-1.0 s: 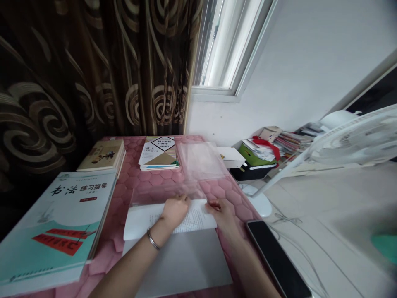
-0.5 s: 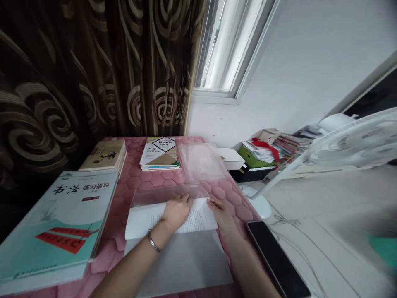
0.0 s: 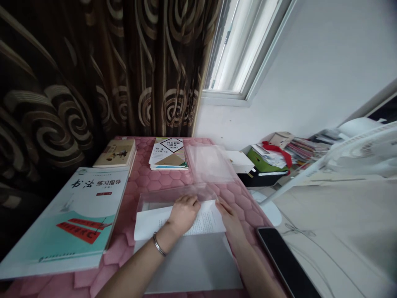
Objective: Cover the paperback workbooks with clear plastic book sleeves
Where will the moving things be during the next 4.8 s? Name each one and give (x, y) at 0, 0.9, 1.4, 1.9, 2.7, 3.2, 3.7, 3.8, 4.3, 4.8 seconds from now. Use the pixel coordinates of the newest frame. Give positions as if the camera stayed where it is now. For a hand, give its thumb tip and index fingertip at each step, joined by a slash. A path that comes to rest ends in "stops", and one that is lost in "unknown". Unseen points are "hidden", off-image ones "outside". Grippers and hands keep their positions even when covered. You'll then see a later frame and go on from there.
white and teal calligraphy workbook: (187, 244) (182, 241) (184, 237) stops
left hand: (196, 208)/(199, 207) (143, 205)/(134, 206) (143, 209)/(138, 221) (141, 208)/(139, 218) (141, 208)/(139, 218) (141, 209)/(139, 217) (142, 210)/(139, 220) (142, 210)/(139, 220) (142, 208)/(140, 218) (142, 210)/(138, 216)
right hand: (215, 203)/(214, 206) (213, 204)/(214, 211) (214, 203)/(214, 210) (213, 203)/(213, 211) (214, 202)/(212, 205) (214, 203)/(212, 207) (215, 206)/(214, 210) (216, 208)/(217, 213) stops

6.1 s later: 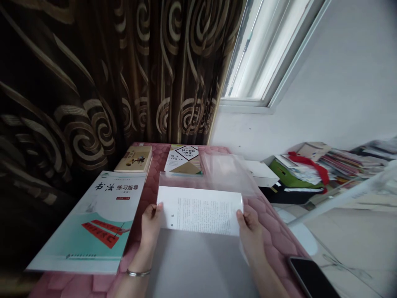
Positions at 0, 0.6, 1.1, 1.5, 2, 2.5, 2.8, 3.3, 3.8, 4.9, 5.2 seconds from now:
white and teal calligraphy workbook: (200, 237) (199, 234) (198, 232) (199, 231) (199, 229) (199, 227) (198, 227) (198, 225) stops
clear plastic book sleeve: (200, 184) (200, 180) (200, 180) (201, 181) (201, 180) (201, 181) (200, 180) (200, 179) (199, 174) (191, 179) (192, 180)
left hand: (161, 203)/(160, 212) (163, 205)/(162, 210) (164, 205)/(163, 210) (164, 204)/(162, 211) (164, 204)/(162, 212) (164, 205)/(162, 213) (164, 206)/(160, 214) (164, 205)/(159, 214) (162, 199)/(161, 201) (187, 214)/(191, 202) (183, 216)/(179, 201)
right hand: (237, 210)/(237, 218) (238, 210)/(237, 218) (238, 209)/(236, 217) (237, 212)/(237, 218) (237, 213)/(237, 218) (237, 213)/(237, 220) (239, 211)/(238, 220) (238, 213)/(237, 214) (231, 204)/(232, 207) (224, 200)/(218, 194) (224, 201)/(218, 194)

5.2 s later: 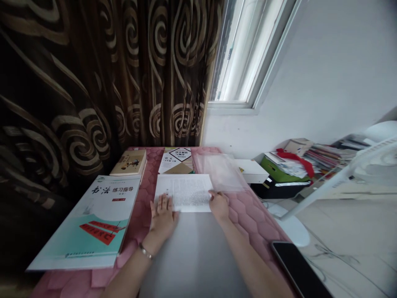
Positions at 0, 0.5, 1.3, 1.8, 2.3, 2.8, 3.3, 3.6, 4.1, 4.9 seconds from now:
white and teal calligraphy workbook: (189, 221) (187, 224) (182, 237) (182, 233) stops
clear plastic book sleeve: (184, 180) (183, 180) (179, 191) stops
left hand: (176, 214)/(173, 200) (190, 288)/(192, 273) (176, 230)/(173, 212) (183, 210)/(178, 199) (178, 198)/(174, 187) (173, 196)/(170, 186) (163, 195)/(155, 187) (162, 197)/(154, 190) (158, 214)/(154, 203) (158, 215)/(153, 205)
right hand: (215, 197)/(209, 192) (215, 197)/(209, 192) (214, 213)/(208, 206) (197, 220)/(194, 210) (181, 205)/(182, 194) (188, 194)/(194, 186) (195, 192)/(205, 186) (196, 192)/(204, 186) (158, 195)/(166, 190) (153, 190)/(158, 187)

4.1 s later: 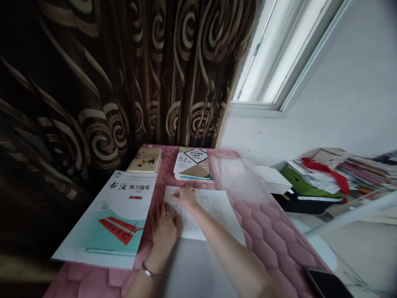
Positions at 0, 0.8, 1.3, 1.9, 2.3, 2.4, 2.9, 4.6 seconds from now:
left hand: (173, 215)/(169, 203) (174, 216)/(168, 205) (173, 215)/(168, 204) (173, 213)/(171, 203) (230, 221)/(225, 209) (243, 231)/(235, 215) (246, 234)/(235, 214) (190, 198)/(187, 189)
right hand: (173, 195)/(181, 191) (168, 189)/(173, 187) (167, 188)/(173, 187) (210, 203)/(210, 194) (221, 202)/(216, 196) (228, 204)/(227, 198) (225, 190)/(230, 193) unknown

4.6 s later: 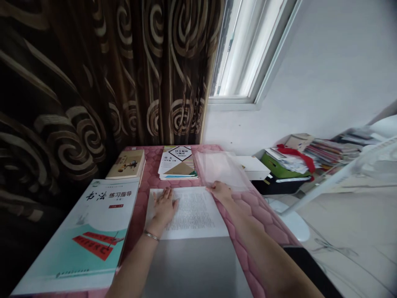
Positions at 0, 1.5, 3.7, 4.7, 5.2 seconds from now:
white and teal calligraphy workbook: (187, 241) (187, 241) (194, 236) (203, 227) (203, 226)
clear plastic book sleeve: (180, 193) (180, 193) (203, 187) (241, 220) (243, 217)

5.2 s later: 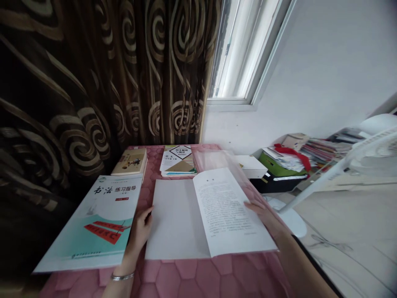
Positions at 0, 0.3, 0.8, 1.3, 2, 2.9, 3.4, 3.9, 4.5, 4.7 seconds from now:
white and teal calligraphy workbook: (203, 216) (199, 212) (179, 218) (177, 217) (177, 217) (177, 217) (177, 218) (182, 208) (184, 215) (184, 211)
clear plastic book sleeve: (239, 207) (227, 196) (179, 218) (177, 217) (177, 217) (177, 217) (177, 218) (182, 208) (184, 215) (184, 211)
left hand: (152, 213)/(154, 207) (152, 215)/(155, 207) (151, 212)/(153, 205) (150, 216)/(156, 207) (149, 223)/(155, 208) (152, 219)/(154, 208) unknown
right hand: (244, 201)/(239, 203) (223, 190)/(217, 191) (162, 240)/(161, 222) (174, 203)/(180, 192) (150, 192)/(151, 184) (184, 241)/(186, 220) (186, 241)/(180, 221) (170, 191)/(170, 196) unknown

